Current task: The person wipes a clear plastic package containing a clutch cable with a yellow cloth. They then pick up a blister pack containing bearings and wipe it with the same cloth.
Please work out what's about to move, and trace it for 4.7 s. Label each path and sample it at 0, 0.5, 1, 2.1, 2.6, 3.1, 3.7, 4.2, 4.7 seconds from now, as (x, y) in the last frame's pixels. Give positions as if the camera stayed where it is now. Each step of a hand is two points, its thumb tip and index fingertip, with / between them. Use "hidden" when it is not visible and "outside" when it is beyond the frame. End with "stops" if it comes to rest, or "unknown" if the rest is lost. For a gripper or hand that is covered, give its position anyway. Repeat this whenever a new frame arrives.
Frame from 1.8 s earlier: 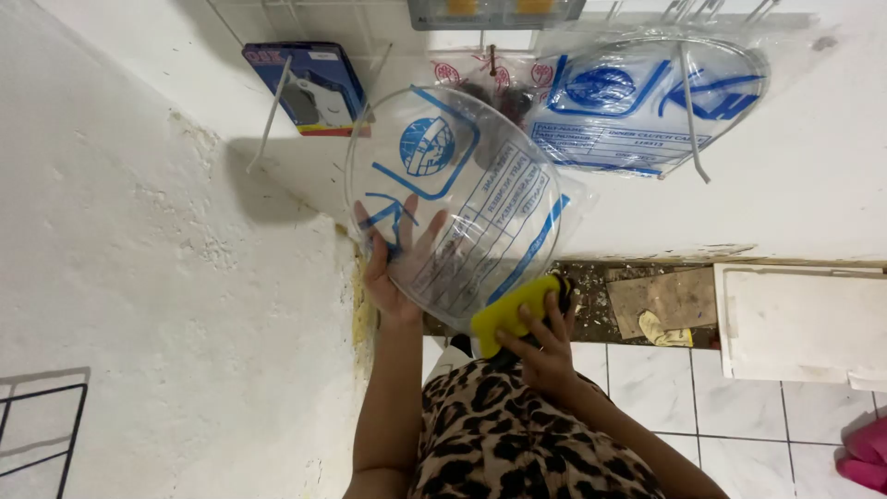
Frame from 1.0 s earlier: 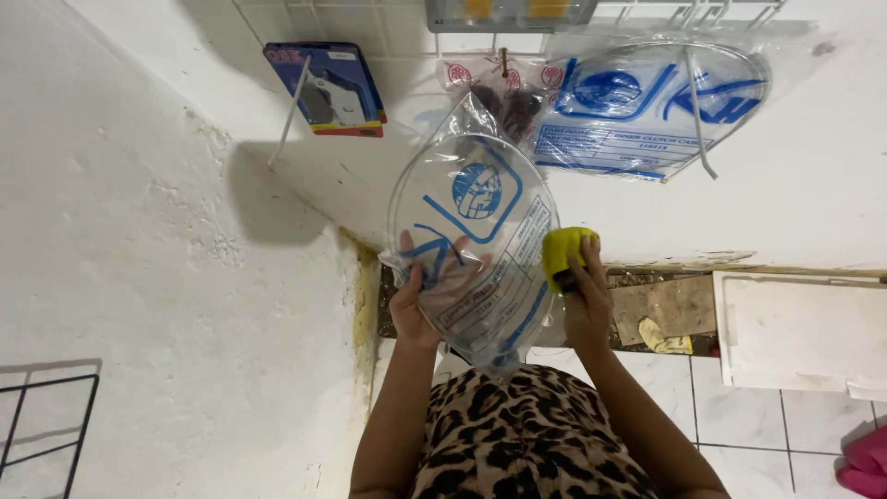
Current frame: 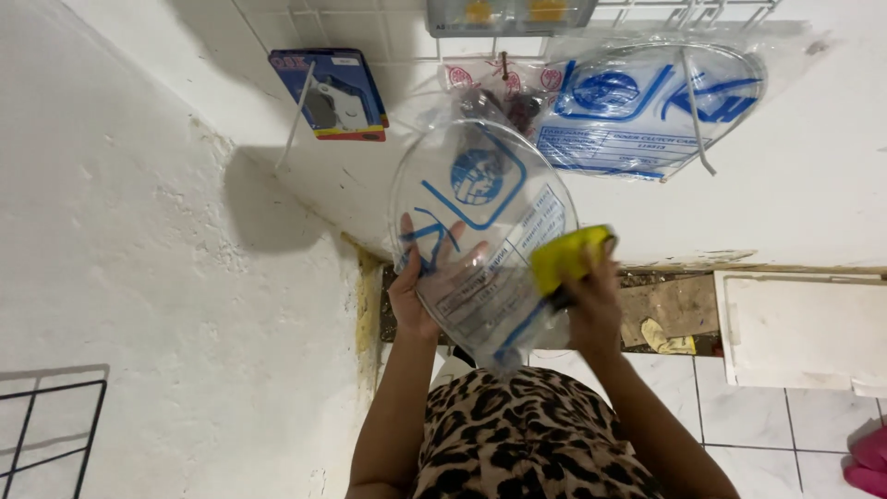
clear clutch cable package with blue print: (482, 229) (503, 236) (510, 239) (526, 254) (529, 282) (510, 295) (518, 281) (527, 274) (506, 288)
yellow cloth with black trim: (571, 261) (551, 276) (521, 300) (494, 311) (512, 275) (545, 214) (502, 255) (497, 276) (533, 232)
left hand: (415, 250)/(404, 219) (424, 249)/(451, 221) (431, 250)/(470, 226) (444, 281)/(457, 244) (454, 295)/(473, 265) (490, 328)/(496, 294) (478, 321)/(483, 285) (489, 318)/(495, 279) (487, 318)/(496, 270)
right hand: (562, 282)/(555, 265) (540, 290)/(589, 234) (507, 318)/(512, 283) (501, 325)/(477, 329) (539, 312)/(492, 294) (549, 233)/(526, 218) (511, 283)/(478, 271) (509, 303)/(477, 301) (539, 253)/(510, 240)

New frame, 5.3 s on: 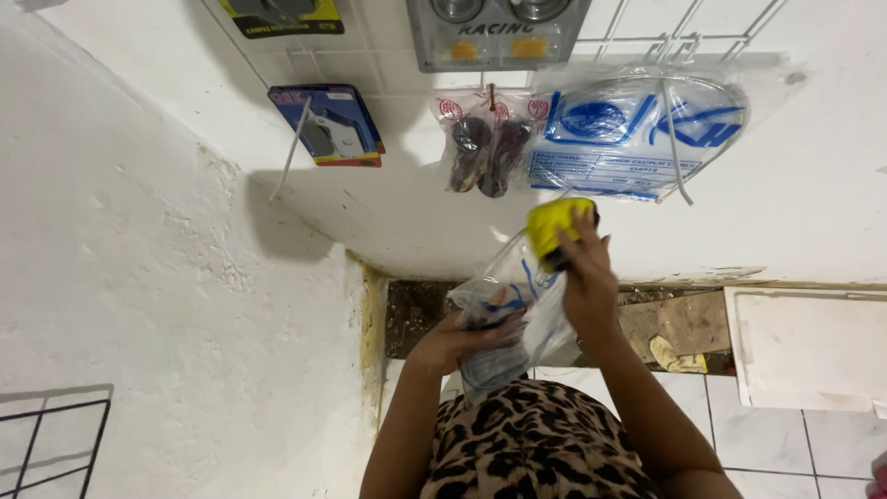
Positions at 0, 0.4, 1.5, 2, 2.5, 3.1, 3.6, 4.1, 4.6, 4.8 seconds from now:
clear clutch cable package with blue print: (516, 298) (505, 302) (543, 303) (534, 309) (530, 303) (514, 313) (501, 340) (513, 305) (512, 307) (502, 291)
yellow cloth with black trim: (560, 229) (528, 270) (613, 288) (620, 279) (591, 266) (523, 264) (502, 271) (544, 241) (567, 238) (544, 257)
left hand: (494, 338)/(503, 305) (498, 330)/(513, 308) (495, 309)/(498, 269) (442, 305)/(468, 291) (472, 342)/(484, 319) (481, 344)/(494, 328) (477, 338)/(490, 315) (458, 330)/(488, 332) (445, 326)/(467, 303) (442, 321)/(457, 296)
right hand: (559, 260)/(550, 239) (548, 290)/(524, 277) (624, 285)/(622, 275) (661, 279)/(645, 265) (577, 290)/(599, 249) (504, 289)/(510, 265) (498, 296)/(477, 277) (538, 268)/(531, 244) (551, 264)/(546, 241) (531, 284)/(530, 255)

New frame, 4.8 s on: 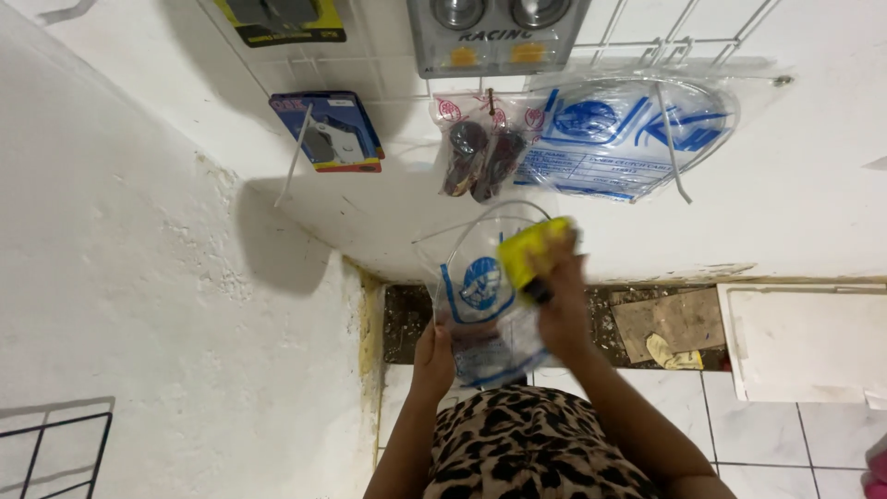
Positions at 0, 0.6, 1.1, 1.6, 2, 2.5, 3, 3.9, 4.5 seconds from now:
clear clutch cable package with blue print: (496, 291) (514, 280) (498, 275) (480, 265) (471, 271) (458, 260) (455, 245) (480, 251) (477, 248)
yellow cloth with black trim: (536, 256) (481, 308) (508, 285) (508, 294) (560, 264) (565, 269) (555, 288) (595, 289) (551, 342)
left hand: (437, 323)/(452, 298) (454, 322)/(482, 311) (456, 315)/(475, 296) (416, 305)/(434, 284) (404, 303)/(424, 279) (396, 291)/(420, 269) (387, 295)/(435, 265) (409, 303)/(448, 268) (410, 301)/(446, 268)
right hand: (524, 284)/(523, 254) (485, 331)/(470, 315) (505, 320)/(500, 292) (509, 322)/(496, 301) (554, 285)/(548, 264) (552, 289)/(540, 273) (542, 313)/(525, 299) (572, 314)/(572, 294) (548, 371)/(533, 349)

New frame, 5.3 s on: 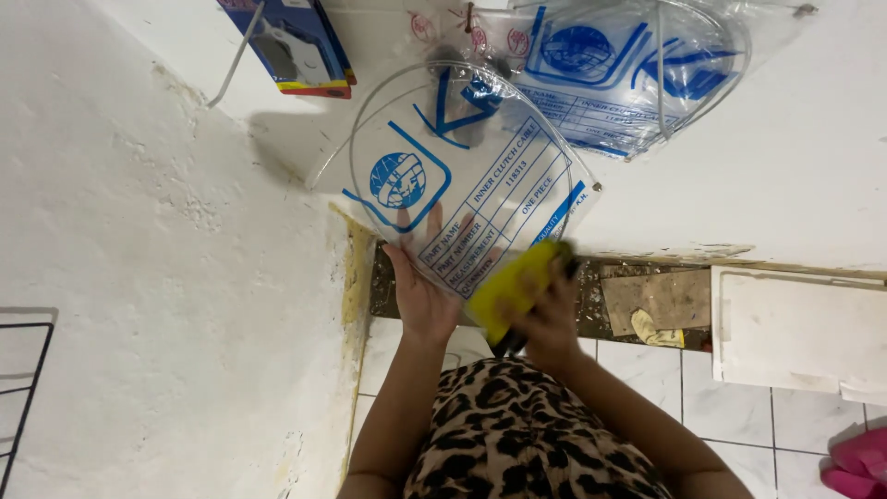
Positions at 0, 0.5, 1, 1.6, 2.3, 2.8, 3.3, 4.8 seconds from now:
clear clutch cable package with blue print: (460, 180) (475, 187) (496, 209) (519, 245) (533, 261) (515, 264) (512, 245) (493, 265)
yellow cloth with black trim: (520, 291) (575, 270) (527, 268) (486, 304) (478, 320) (501, 392) (633, 406) (525, 195)
left hand: (377, 247)/(408, 206) (388, 252)/(406, 210) (429, 254)/(486, 242) (454, 279)/(486, 274) (444, 271)/(485, 284) (462, 287)/(481, 264) (457, 278)/(472, 268) (453, 288)/(483, 281)
right hand: (512, 309)/(494, 305) (546, 279)/(563, 261) (517, 297)/(502, 287) (503, 337)/(473, 330) (505, 352)/(467, 345) (493, 436)/(505, 438) outside/(561, 489) (515, 244)/(490, 213)

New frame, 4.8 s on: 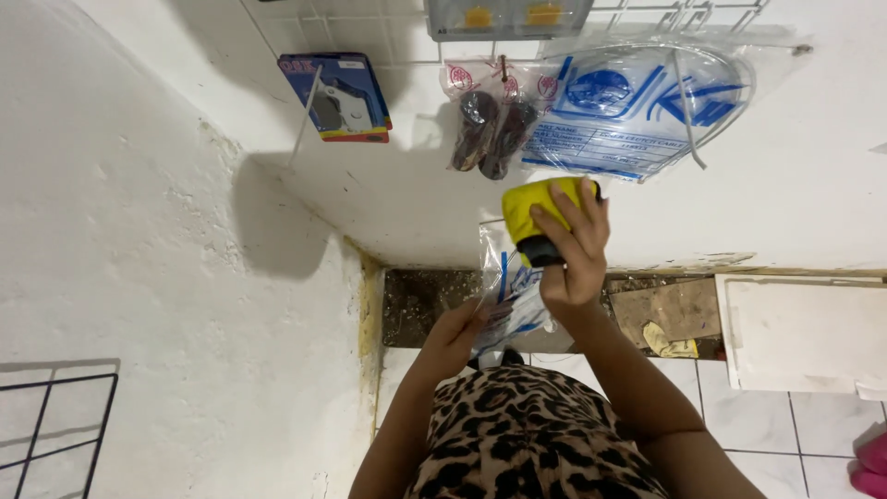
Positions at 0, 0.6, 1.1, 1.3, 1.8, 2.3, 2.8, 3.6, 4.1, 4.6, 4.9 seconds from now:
clear clutch cable package with blue print: (516, 284) (512, 274) (500, 276) (507, 282) (489, 266) (481, 245) (469, 231) (466, 214) (469, 210) (522, 263) (517, 270)
yellow cloth with black trim: (547, 218) (517, 259) (523, 258) (567, 216) (577, 230) (584, 240) (572, 266) (529, 318) (538, 314) (599, 283) (576, 291)
left hand: (478, 309)/(507, 301) (473, 320)/(490, 315) (456, 317)/(463, 301) (464, 316)/(472, 304) (441, 304)/(445, 288) (435, 282)/(438, 253) (423, 270)/(419, 241) (410, 262)/(408, 235) (411, 264)/(410, 239) (447, 272)/(452, 251) (463, 260)/(450, 246)
right hand: (541, 264)/(515, 236) (520, 269)/(501, 253) (526, 273)/(497, 257) (555, 241)/(547, 209) (563, 254)/(559, 229) (573, 265)/(558, 242) (564, 289)/(539, 269) (526, 342)/(503, 335) (529, 339)/(513, 329) (624, 271)/(597, 266) (594, 296)/(589, 275)

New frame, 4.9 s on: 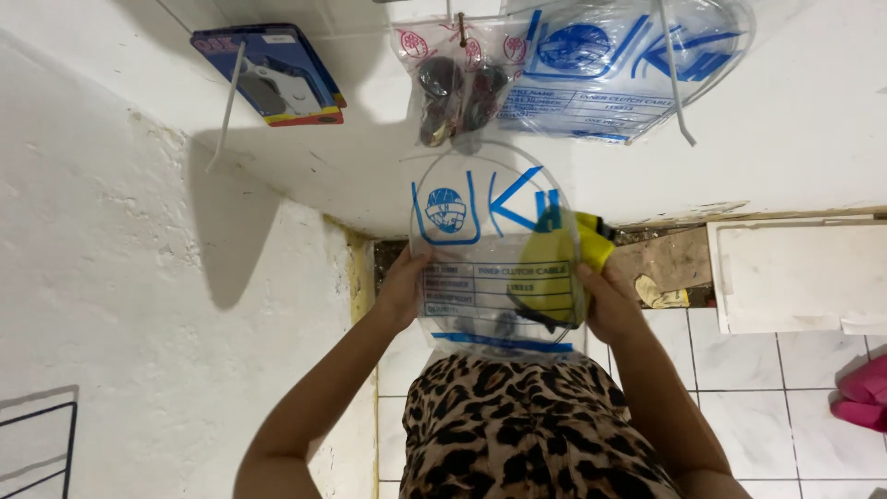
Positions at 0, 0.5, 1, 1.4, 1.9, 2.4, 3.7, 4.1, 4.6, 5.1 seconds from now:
clear clutch cable package with blue print: (499, 249) (502, 229) (520, 265) (517, 285) (512, 280) (503, 268) (490, 267) (483, 270) (452, 222) (441, 206)
yellow cloth with black trim: (561, 266) (537, 278) (584, 218) (553, 211) (536, 207) (518, 233) (522, 232) (549, 218) (518, 285) (511, 304)
left hand: (440, 245)/(427, 229) (508, 287)/(502, 246) (486, 311)/(503, 286) (493, 319)/(512, 320) (489, 317)/(510, 300) (480, 310)/(502, 284) (461, 304)/(488, 290) (446, 303)/(476, 284) (398, 275)/(421, 267) (382, 262)/(407, 228)
right hand: (580, 271)/(574, 249) (533, 295)/(540, 272) (584, 233)/(589, 195) (536, 239)/(515, 218) (526, 236)/(504, 237) (521, 254)/(514, 231) (522, 250)/(507, 236) (541, 245)/(528, 221) (529, 305)/(495, 303) (529, 323)/(490, 316)

